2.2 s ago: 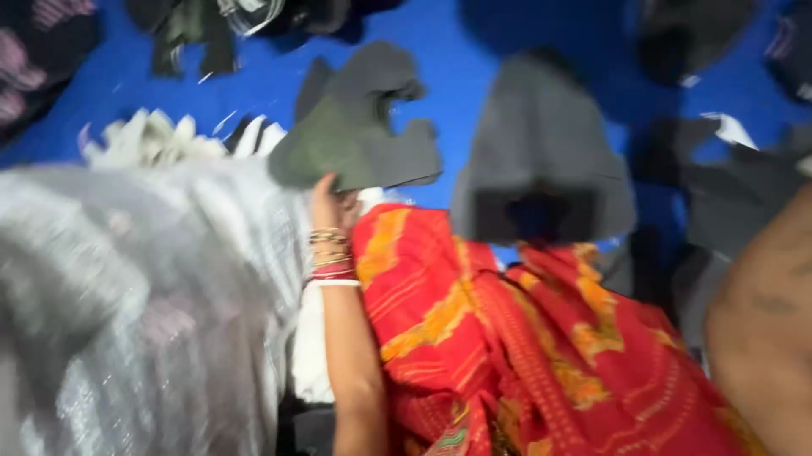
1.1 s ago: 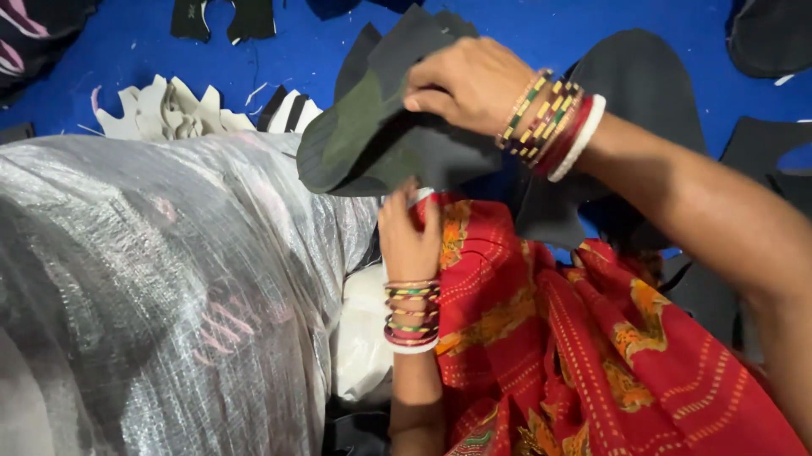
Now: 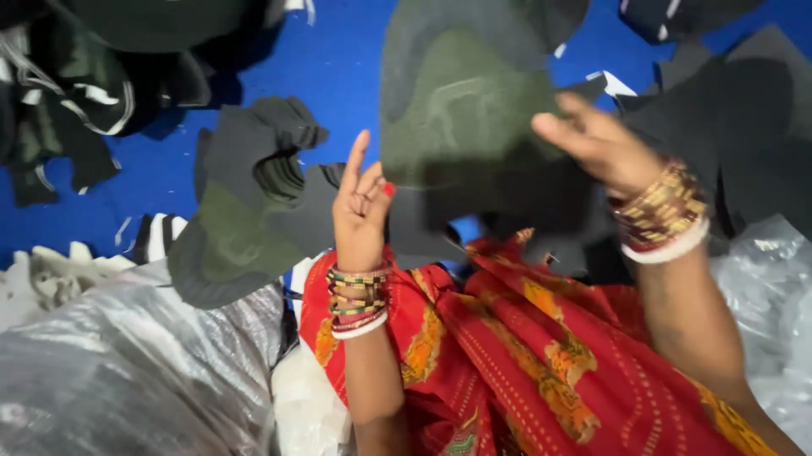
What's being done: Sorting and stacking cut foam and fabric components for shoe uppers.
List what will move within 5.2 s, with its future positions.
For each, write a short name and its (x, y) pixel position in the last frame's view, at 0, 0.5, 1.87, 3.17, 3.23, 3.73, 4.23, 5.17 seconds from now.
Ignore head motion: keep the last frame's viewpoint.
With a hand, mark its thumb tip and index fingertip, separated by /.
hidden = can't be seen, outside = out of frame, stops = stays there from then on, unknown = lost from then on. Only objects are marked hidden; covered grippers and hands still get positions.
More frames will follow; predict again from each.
green and grey fabric shoe upper: (476, 114) (456, 147) (465, 148) hidden hidden hidden hidden hidden
left hand: (393, 193)/(367, 140) (408, 194)/(372, 160) (452, 168)/(400, 113) (421, 170)/(401, 159) (419, 175)/(402, 166) (409, 185)/(403, 182) (447, 173)/(436, 138) (474, 177)/(444, 137)
right hand: (540, 125)/(554, 96) (502, 146)/(507, 121) unknown

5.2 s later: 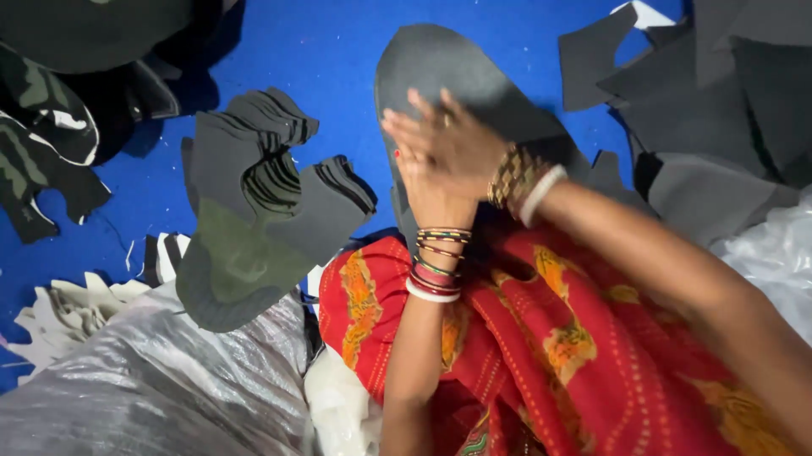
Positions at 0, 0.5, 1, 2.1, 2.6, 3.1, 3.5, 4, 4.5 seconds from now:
green and grey fabric shoe upper: (258, 225) (258, 225) (258, 225) (298, 307) (469, 109) (480, 119) stops
dark grey foam toe piece: hidden hidden hidden hidden hidden (766, 22) (664, 56) (481, 119) (476, 127)
left hand: (470, 147)/(429, 107) (465, 145)/(421, 114) (236, 234)/(170, 274) (192, 360)/(140, 301) (476, 194)/(389, 132) (460, 170)/(362, 123) (450, 157)/(417, 111) (438, 163)/(437, 142) (444, 152)/(421, 125)
right hand: (412, 161)/(399, 105) (390, 97)/(382, 45) (399, 107)/(381, 46) (418, 209)/(360, 75) (505, 99)/(509, 54) (742, 2)/outside unknown

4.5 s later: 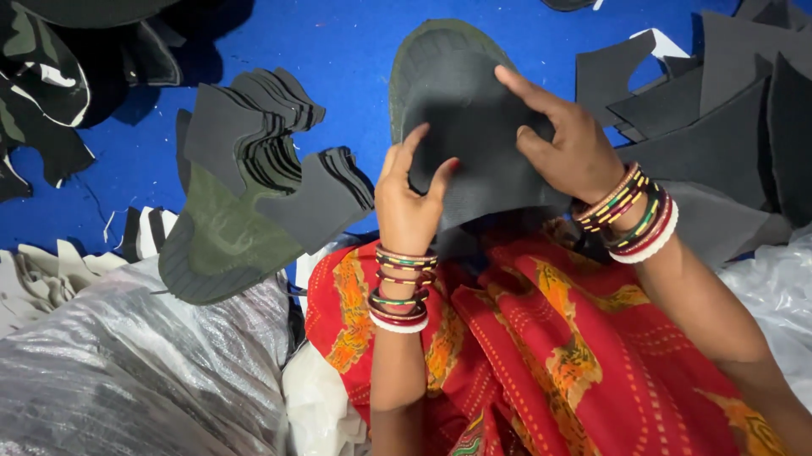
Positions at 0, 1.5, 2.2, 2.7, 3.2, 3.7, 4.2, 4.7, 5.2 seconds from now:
dark grey foam toe piece: (480, 137) (467, 104) (483, 90) stops
left hand: (445, 159)/(426, 129) (417, 127)/(389, 131) (431, 134)/(392, 153) (477, 141)/(444, 98) (495, 146)/(455, 94) (497, 145)/(456, 95) (506, 137)/(456, 91) (418, 198)/(348, 181) (229, 219)/(166, 252)
right hand: (522, 132)/(500, 75) (502, 85)/(525, 72) (502, 92)/(545, 66) (462, 186)/(481, 117) (477, 139)/(512, 79) (425, 134)/(405, 88) unknown

